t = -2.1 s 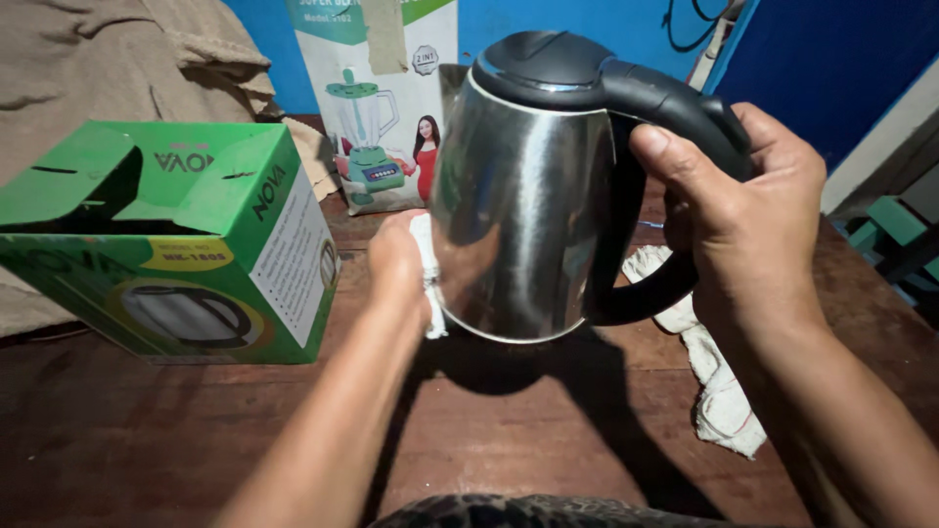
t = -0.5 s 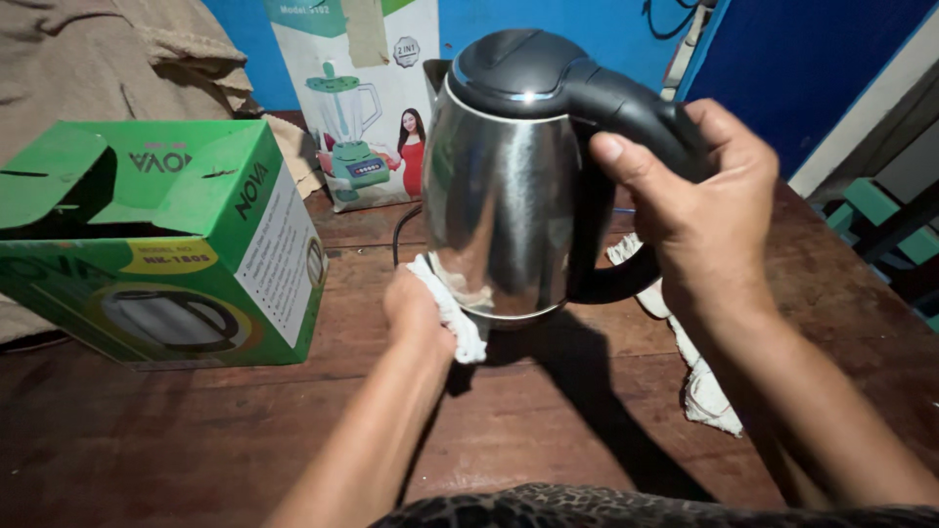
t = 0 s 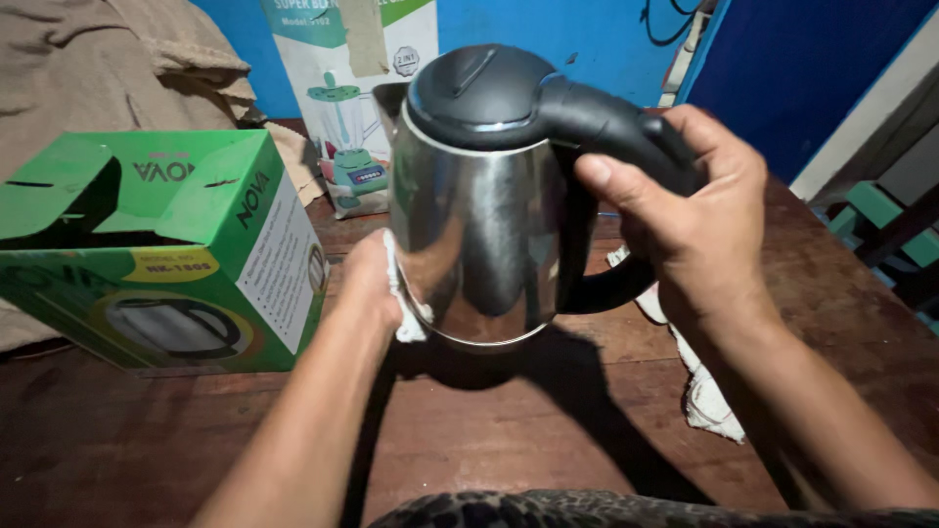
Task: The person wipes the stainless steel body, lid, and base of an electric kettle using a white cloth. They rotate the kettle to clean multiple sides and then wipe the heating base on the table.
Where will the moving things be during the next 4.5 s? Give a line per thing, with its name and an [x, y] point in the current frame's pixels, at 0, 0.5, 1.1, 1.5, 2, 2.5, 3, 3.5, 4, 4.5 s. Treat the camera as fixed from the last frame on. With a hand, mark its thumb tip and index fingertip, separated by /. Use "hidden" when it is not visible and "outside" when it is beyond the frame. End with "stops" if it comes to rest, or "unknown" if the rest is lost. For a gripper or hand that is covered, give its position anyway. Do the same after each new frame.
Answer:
stainless steel electric kettle: [484, 208] [495, 194] [542, 183] [576, 190] [616, 188] [581, 175] [503, 192] [565, 166] [613, 173] [592, 172]
small white cloth: [401, 293] [441, 314] [447, 294] [448, 299] [420, 269] [408, 324] [417, 372] stops
left hand: [399, 230]/[419, 223] [410, 258]/[425, 261] [436, 241]/[453, 237] [423, 246]/[441, 245] [397, 192]/[401, 183] [388, 258]/[394, 254] [395, 312]/[401, 307] [398, 318]/[402, 317] stops
right hand: [589, 162]/[613, 144] [599, 143]/[628, 143] [632, 140]/[661, 143] [621, 158]/[650, 163] [653, 153]/[681, 163] [614, 154]/[645, 163] [546, 169]/[576, 179] [610, 147]/[640, 155] [654, 163]/[683, 172] [607, 182]/[638, 190]

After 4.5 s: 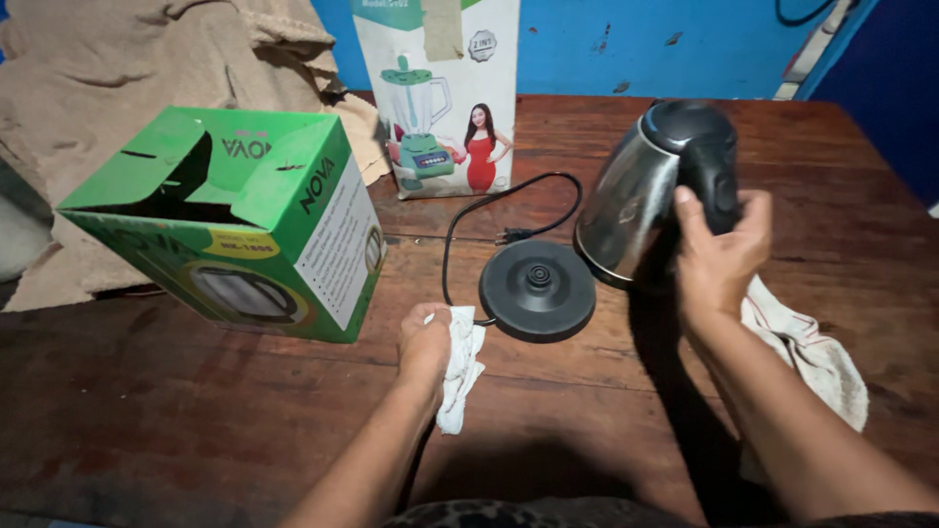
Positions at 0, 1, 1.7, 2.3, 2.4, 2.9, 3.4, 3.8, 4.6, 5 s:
stainless steel electric kettle: [654, 195] [676, 183] stops
small white cloth: [459, 365] [551, 319] [555, 326] [546, 203] [558, 202] [532, 218] [533, 230] [551, 215] [584, 196] [527, 211]
round black kettle base with cord: [537, 287] [530, 268] [511, 259] [580, 382] [581, 399] [576, 511] hidden hidden hidden [492, 446]
left hand: [445, 308]/[451, 306] [486, 265]/[492, 262] [489, 257]/[489, 263] [521, 237]/[521, 219] [513, 238]/[514, 222] [510, 260]/[513, 234] [527, 280]/[523, 253] [526, 266]/[518, 248] [513, 255]/[507, 242] [523, 253]/[519, 204]
right hand: [682, 194]/[717, 206] [572, 302]/[586, 276] [568, 328]/[567, 290] [571, 217]/[577, 179] [585, 211]/[588, 178] [562, 231]/[560, 193] [568, 246]/[558, 213] [559, 221]/[564, 192] [583, 198]/[580, 164] [535, 223]/[532, 183]

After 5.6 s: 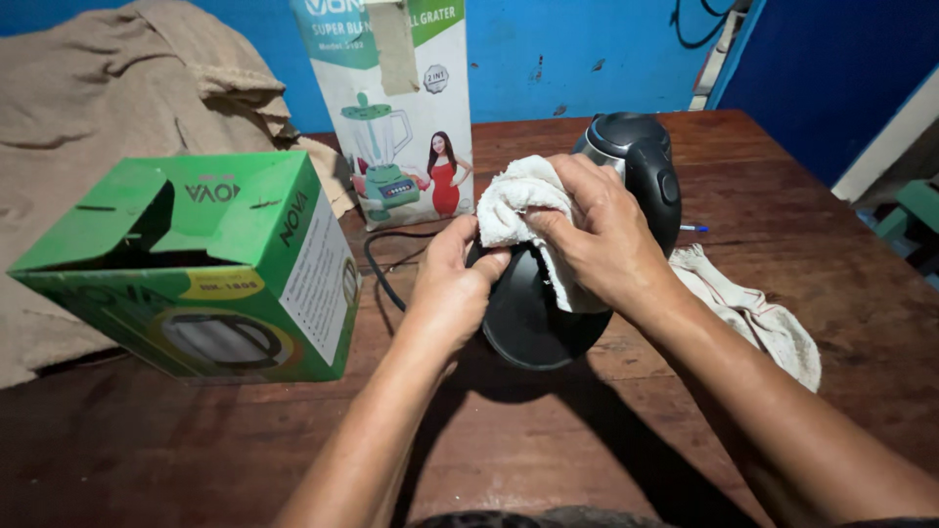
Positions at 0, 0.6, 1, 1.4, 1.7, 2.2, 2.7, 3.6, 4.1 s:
small white cloth: [525, 205] [534, 211] [551, 202] [504, 213] [555, 187] [573, 180] [573, 172] [521, 156] [516, 176]
round black kettle base with cord: [537, 293] [526, 295] [514, 286] [515, 297] [524, 275] [527, 263] [526, 265] [525, 257] [533, 274]
left hand: [510, 250]/[509, 220] [497, 263]/[495, 243] [482, 259]/[477, 246] [482, 265]/[482, 229] [491, 247]/[488, 233] [490, 243]/[486, 228] [485, 250]/[480, 230] [500, 223]/[497, 187] [505, 239]/[504, 206]
right hand: [533, 215]/[527, 183] [532, 214]/[525, 186] [537, 202]/[528, 169] [526, 224]/[513, 189] [554, 195]/[543, 157] [565, 182]/[554, 146] [571, 178]/[554, 150] [546, 167]/[531, 134] [549, 188]/[528, 158]

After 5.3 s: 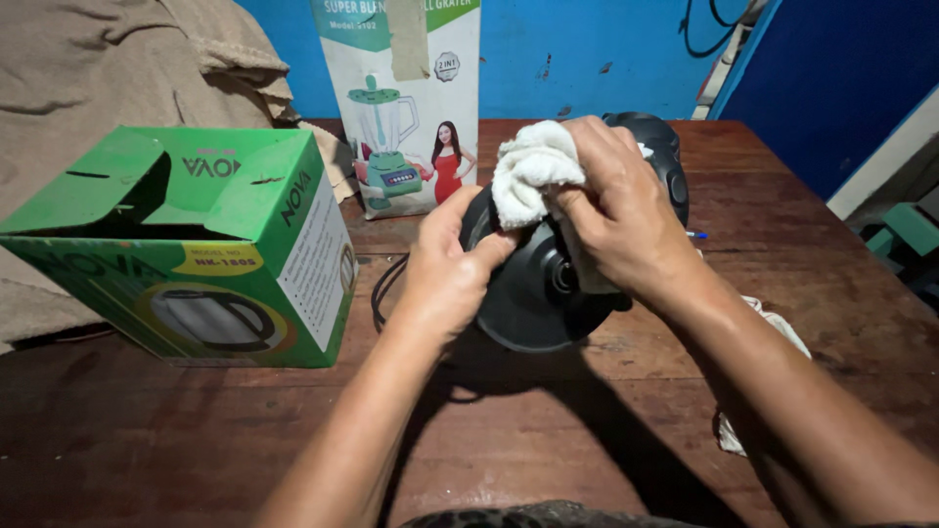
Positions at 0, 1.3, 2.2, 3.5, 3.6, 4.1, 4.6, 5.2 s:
small white cloth: [534, 175] [520, 161] [597, 163] [593, 157] [568, 164] [587, 162] [581, 158] [579, 178]
round black kettle base with cord: [541, 268] [533, 266] [518, 230] [518, 232] [521, 252] [504, 224] [508, 230] [512, 236]
left hand: [520, 231]/[518, 205] [524, 222]/[521, 176] [497, 199]/[490, 164] [494, 208]/[492, 166] [502, 217]/[508, 185] [470, 182]/[471, 161] [479, 187]/[482, 161] [464, 174]/[484, 172]
right hand: [565, 184]/[549, 155] [555, 179]/[534, 147] [592, 162]/[579, 120] [590, 159]/[572, 125] [579, 172]/[557, 139] [577, 156]/[561, 126] [577, 156]/[558, 121] [578, 185]/[584, 121]

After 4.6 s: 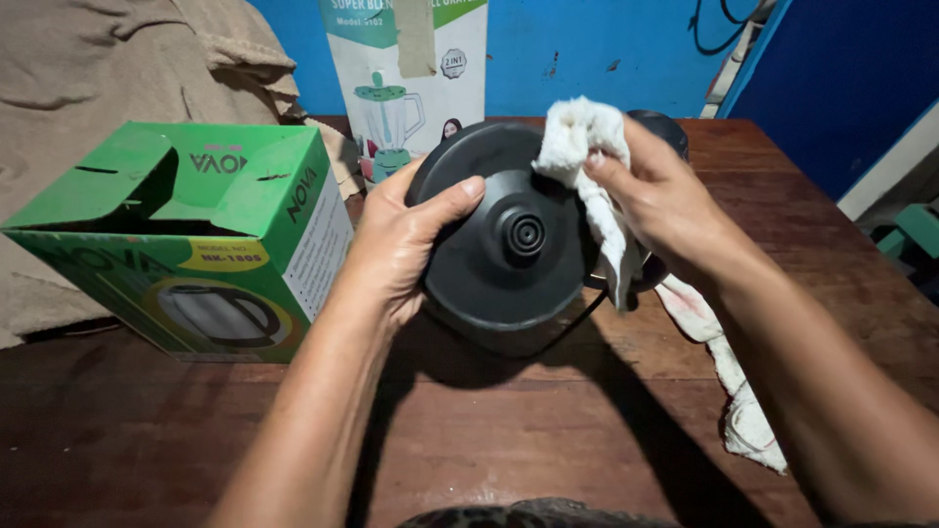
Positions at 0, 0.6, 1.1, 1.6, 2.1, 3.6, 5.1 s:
small white cloth: [582, 155] [580, 175] [524, 200] [527, 176] [516, 173] [568, 157] [561, 156]
round black kettle base with cord: [508, 227] [512, 234] [512, 255] [526, 242] [530, 251] [512, 221] [520, 231]
left hand: [479, 184]/[482, 159] [463, 171]/[484, 169] [446, 146]/[497, 176] [447, 146]/[496, 177] [462, 156]/[509, 179] [436, 143]/[475, 149] [444, 168]/[479, 167]
right hand: [578, 153]/[559, 118] [579, 182]/[585, 118] [559, 205]/[523, 190] [584, 193]/[530, 190] [562, 185]/[516, 171] [594, 168]/[582, 133] [586, 156]/[596, 140]

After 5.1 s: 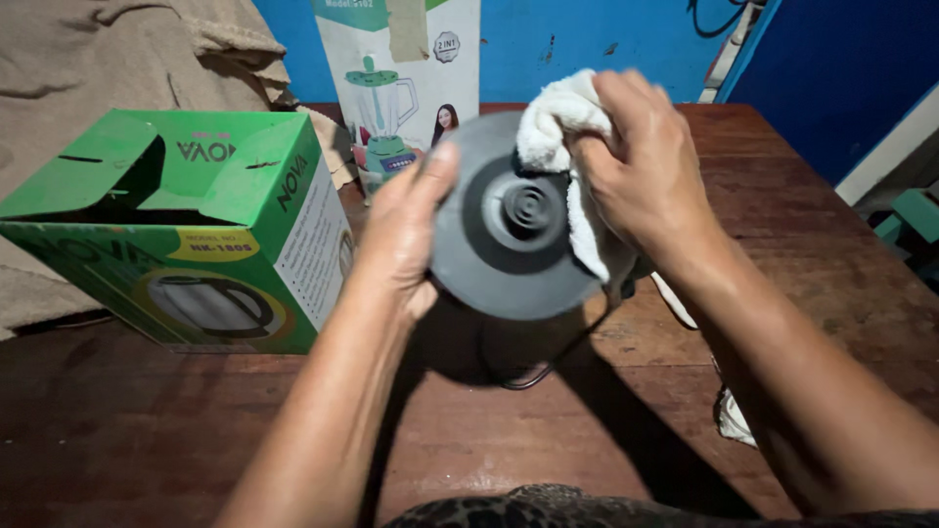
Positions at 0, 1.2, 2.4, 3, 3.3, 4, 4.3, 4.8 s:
small white cloth: [562, 135] [538, 207] [486, 239] [516, 237] [549, 192] [514, 191] [513, 190] [528, 208]
round black kettle base with cord: [519, 213] [469, 169] [478, 167] [462, 189] [471, 196] [460, 183] [459, 191] [467, 217]
left hand: [441, 145]/[477, 146] [385, 130]/[413, 129] [396, 166]/[427, 156] [375, 173]/[403, 160] [378, 177]/[403, 165] [371, 163]/[394, 151] [374, 166]/[394, 151] [375, 188]/[405, 179]
right hand: [588, 135]/[598, 118] [561, 214]/[551, 171] [500, 275]/[484, 233] [537, 257]/[519, 225] [566, 204]/[560, 173] [543, 204]/[528, 179] [542, 193]/[520, 175] [566, 226]/[526, 211]

